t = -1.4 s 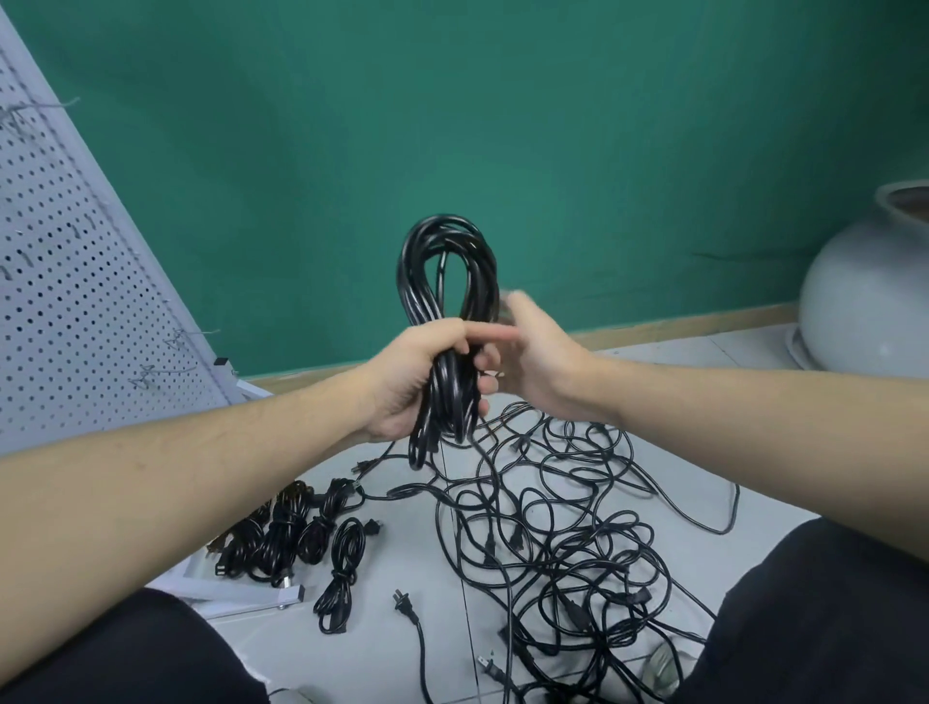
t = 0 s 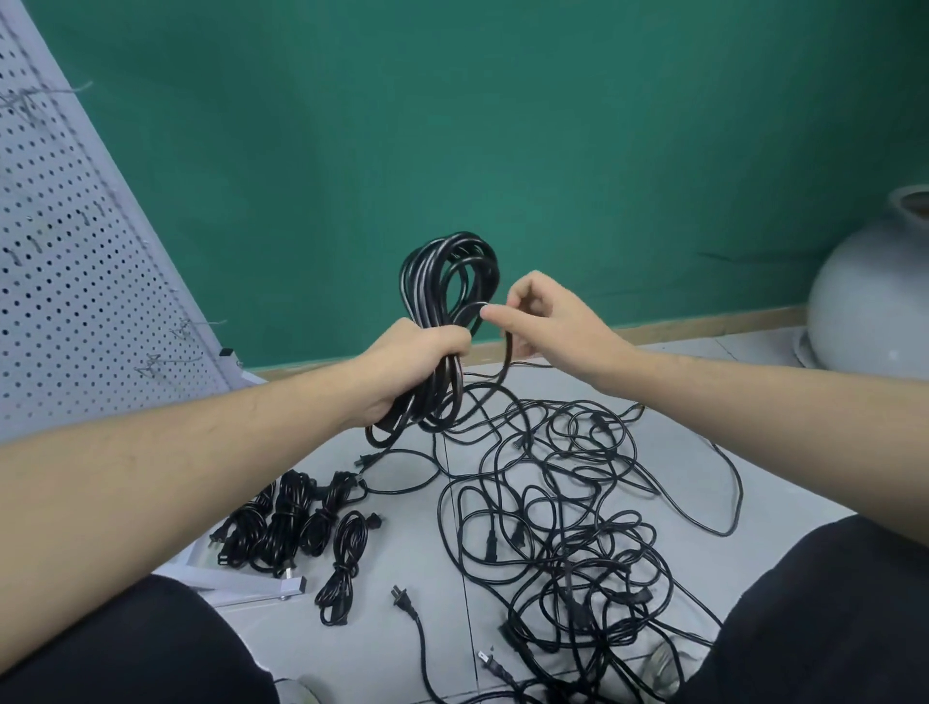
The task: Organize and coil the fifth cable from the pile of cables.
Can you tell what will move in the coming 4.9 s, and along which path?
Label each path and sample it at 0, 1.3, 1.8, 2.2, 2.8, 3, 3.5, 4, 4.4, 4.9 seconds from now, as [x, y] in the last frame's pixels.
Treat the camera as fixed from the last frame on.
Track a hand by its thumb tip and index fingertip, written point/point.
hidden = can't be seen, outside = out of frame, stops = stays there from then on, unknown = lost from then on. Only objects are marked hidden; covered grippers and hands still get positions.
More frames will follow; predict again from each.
thick black power cable: [438, 327] [397, 328] [370, 328] [394, 338] [388, 334] [406, 341] [436, 340] [448, 327] [431, 296] [402, 277]
left hand: [464, 355]/[457, 365] [443, 324]/[427, 361] [396, 344]/[393, 356] [411, 362]/[415, 378] [409, 344]/[420, 367] [424, 354]/[428, 384] [462, 371]/[466, 387] [464, 349]/[516, 348] [451, 305]/[496, 283] [438, 277]/[464, 259]
right hand: [480, 310]/[507, 316] [487, 336]/[488, 348] [507, 391]/[504, 386] [562, 366]/[543, 312] [490, 360]/[524, 388] [509, 289]/[508, 344] [511, 289]/[481, 305] [494, 291]/[479, 311] [481, 301]/[468, 321] [464, 337]/[457, 373]

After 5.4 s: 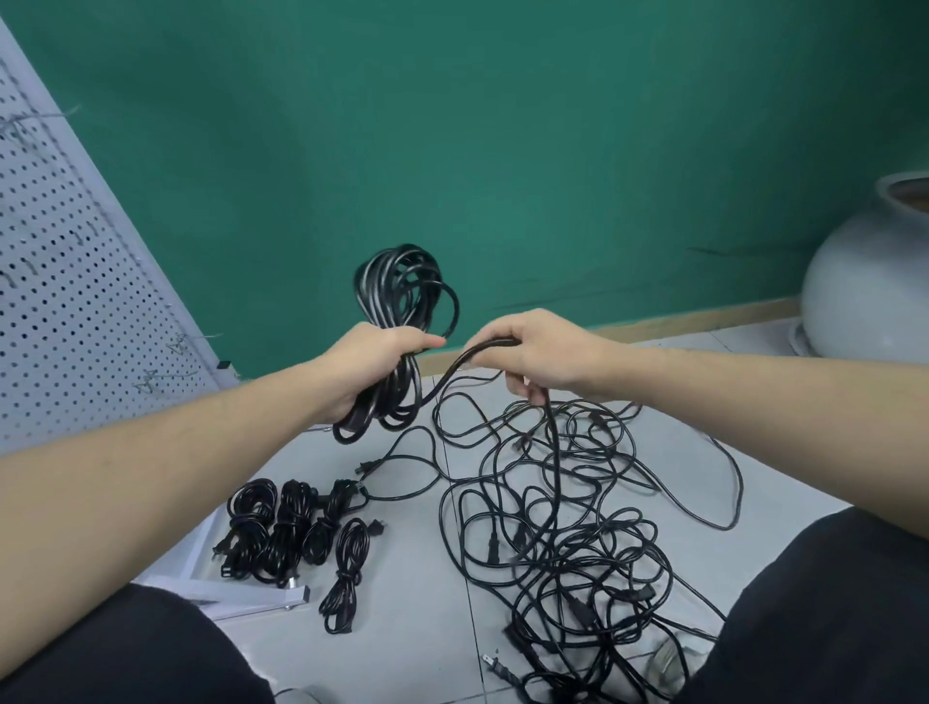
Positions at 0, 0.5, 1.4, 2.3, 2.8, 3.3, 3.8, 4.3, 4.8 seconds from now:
thick black power cable: [395, 331] [418, 336] [474, 352] [372, 288] [417, 357] [448, 396] [455, 394] [429, 406] [482, 400]
left hand: [440, 344]/[426, 364] [473, 326]/[469, 357] [499, 366]/[516, 389] [426, 299]/[416, 314] [460, 375]/[457, 403] [470, 451]/[460, 460] [466, 441]/[485, 387] [417, 448]/[402, 441] [456, 442]/[442, 412]
right hand: [471, 358]/[463, 363] [475, 291]/[474, 320] [458, 262]/[487, 277] [475, 445]/[510, 440] [458, 352]/[496, 331] [459, 366]/[459, 284] [475, 375]/[499, 362] [481, 360]/[486, 322] [490, 338]/[497, 344]

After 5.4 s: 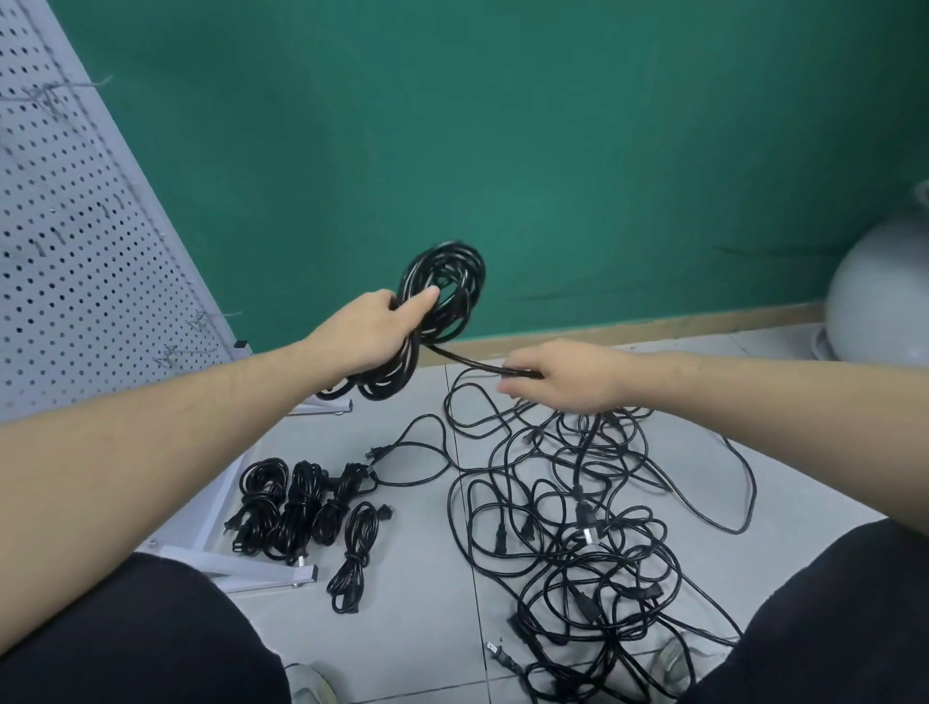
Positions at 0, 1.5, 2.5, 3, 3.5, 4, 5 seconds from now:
thick black power cable: [420, 319] [402, 331] [435, 342] [440, 332] [438, 333] [459, 337] [486, 351]
left hand: [440, 286]/[404, 334] [414, 308]/[392, 329] [458, 314]/[440, 343] [454, 300]/[444, 310] [447, 309]/[437, 311] [470, 312]/[456, 313] [496, 328]/[492, 318]
right hand: [495, 384]/[515, 394] [481, 345]/[472, 337] [473, 291]/[464, 324] [467, 293]/[480, 336] [490, 282]/[489, 325] [481, 301]/[492, 346] [502, 312]/[496, 300]

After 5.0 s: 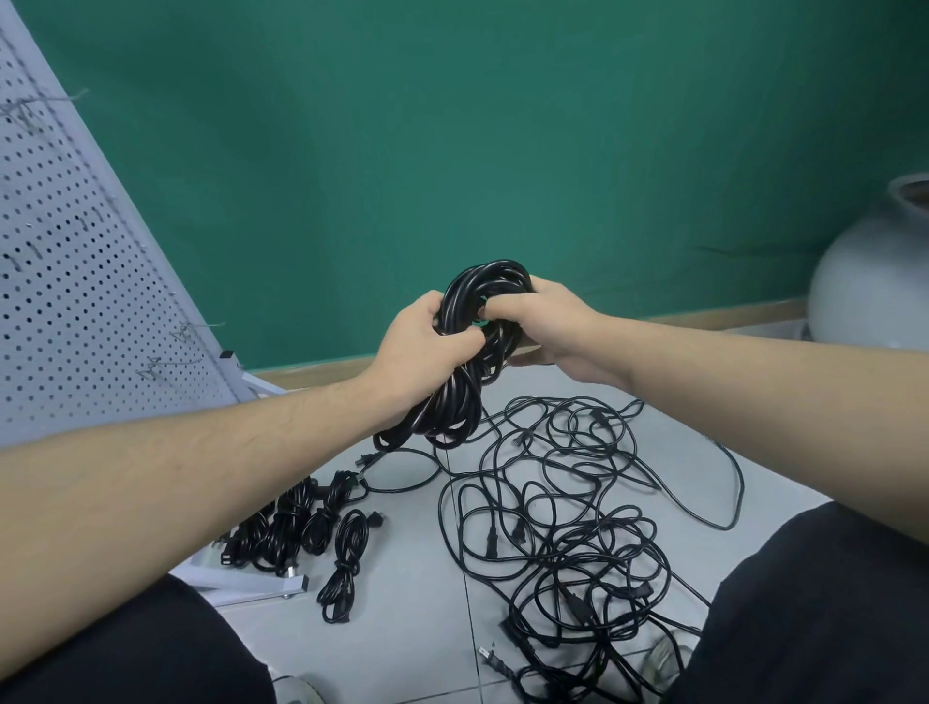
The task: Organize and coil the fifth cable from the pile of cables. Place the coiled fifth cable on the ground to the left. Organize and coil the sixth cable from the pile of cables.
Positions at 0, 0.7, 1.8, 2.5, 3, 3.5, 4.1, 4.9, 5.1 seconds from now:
thick black power cable: [464, 356] [449, 359] [439, 355] [373, 357] [327, 474] [329, 547] stops
black power cable with two-prong plug: [438, 470] [438, 470] [438, 470] [438, 470] [438, 470] [438, 470] [411, 481] [426, 377] [446, 378]
left hand: [475, 332]/[470, 322] [493, 334]/[473, 318] [462, 320]/[464, 301] [363, 301]/[369, 321] [325, 419]/[330, 447] [326, 499]/[289, 479] [356, 469]/[353, 462] [400, 389]/[405, 401] [423, 386]/[435, 394]
right hand: [480, 316]/[474, 305] [492, 302]/[463, 313] [473, 340]/[484, 351] [378, 384]/[380, 410] [394, 450]/[399, 456] [411, 470]/[404, 473] [413, 483]/[409, 485] [439, 377]/[439, 381] [450, 351]/[444, 370]

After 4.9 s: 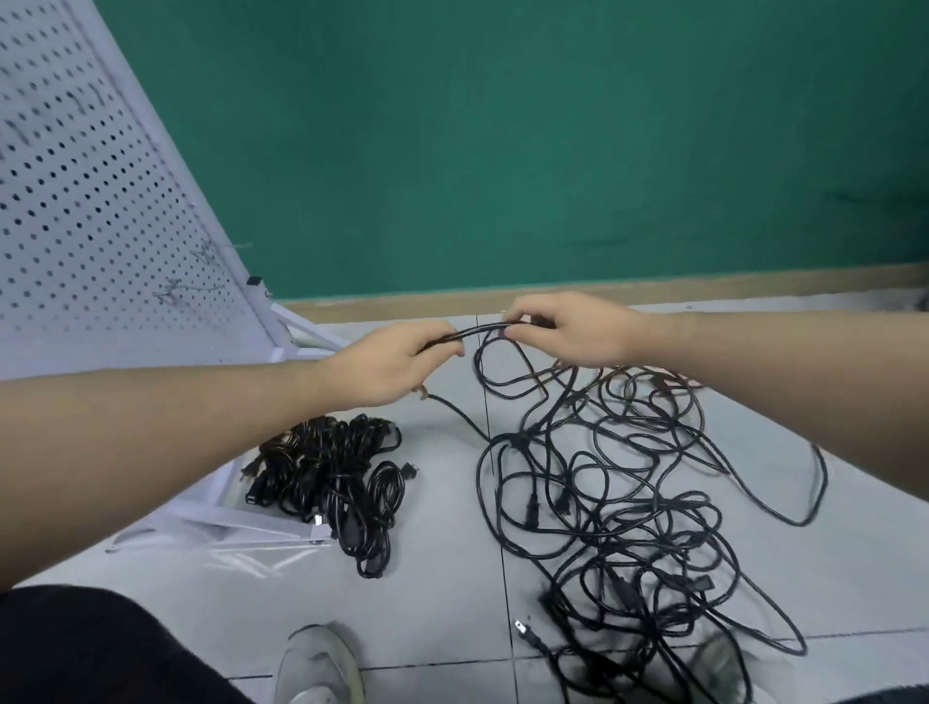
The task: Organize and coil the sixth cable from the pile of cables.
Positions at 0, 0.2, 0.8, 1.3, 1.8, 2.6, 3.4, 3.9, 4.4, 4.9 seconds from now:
black power cable with two-prong plug: [486, 328] [519, 335] [531, 422] [528, 333] [552, 301] [517, 335] [490, 346] [551, 322] [487, 368] [564, 314]
left hand: [457, 341]/[461, 356] [494, 344]/[506, 354] [610, 477]/[574, 447] [508, 378]/[540, 288] [531, 286]/[471, 323] [516, 316]/[443, 353] [450, 290]/[469, 325] [542, 294]/[451, 335] [429, 355]/[403, 395] [563, 286]/[458, 320]
right hand: [507, 331]/[504, 335] [536, 301]/[523, 325] [534, 430]/[535, 419] [588, 307]/[593, 341] [558, 408]/[615, 422] [525, 365]/[554, 376] [548, 329]/[524, 358] [567, 429]/[589, 426] [590, 319]/[588, 354] [558, 408]/[590, 420]

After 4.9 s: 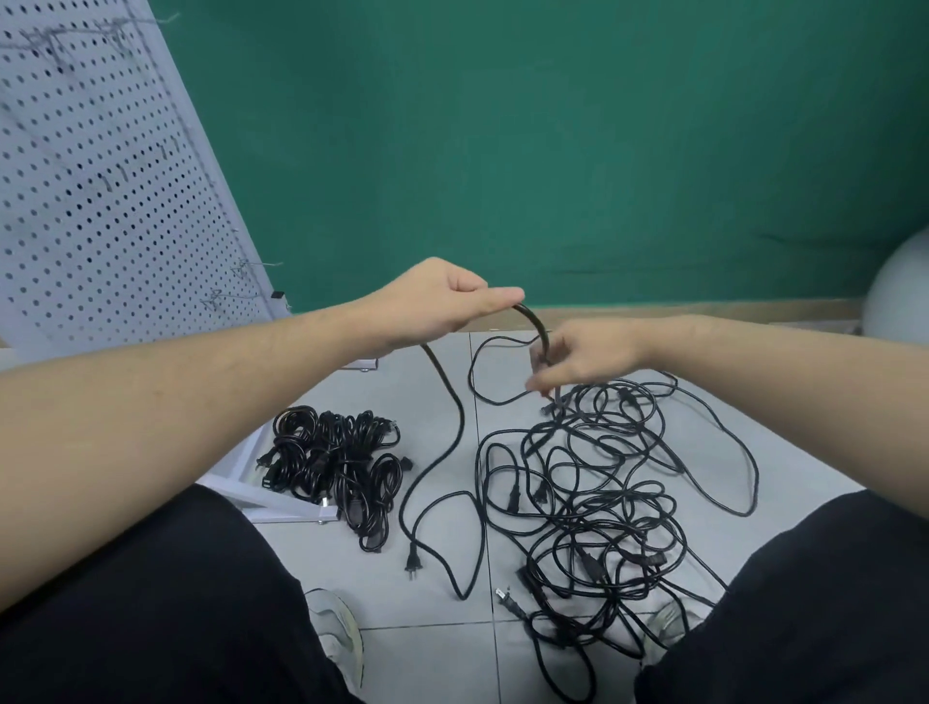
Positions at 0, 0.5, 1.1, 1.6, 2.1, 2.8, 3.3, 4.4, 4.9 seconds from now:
black power cable with two-prong plug: [528, 315] [477, 348] [517, 335] [487, 374] [525, 346] [513, 342] [507, 287] [485, 334] [500, 344]
left hand: [522, 291]/[453, 310] [422, 346]/[401, 372] [526, 298]/[461, 311] [458, 371]/[463, 377] [515, 322]/[509, 333] [514, 345]/[497, 363] [474, 289]/[465, 313] [492, 307]/[491, 354] [450, 301]/[408, 322]
right hand: [525, 384]/[547, 393] [549, 335]/[553, 348] [533, 401]/[540, 404] [546, 364]/[555, 369] [522, 397]/[519, 382] [522, 355]/[519, 356] [522, 306]/[525, 332] [503, 334]/[498, 355] [568, 388]/[601, 395]

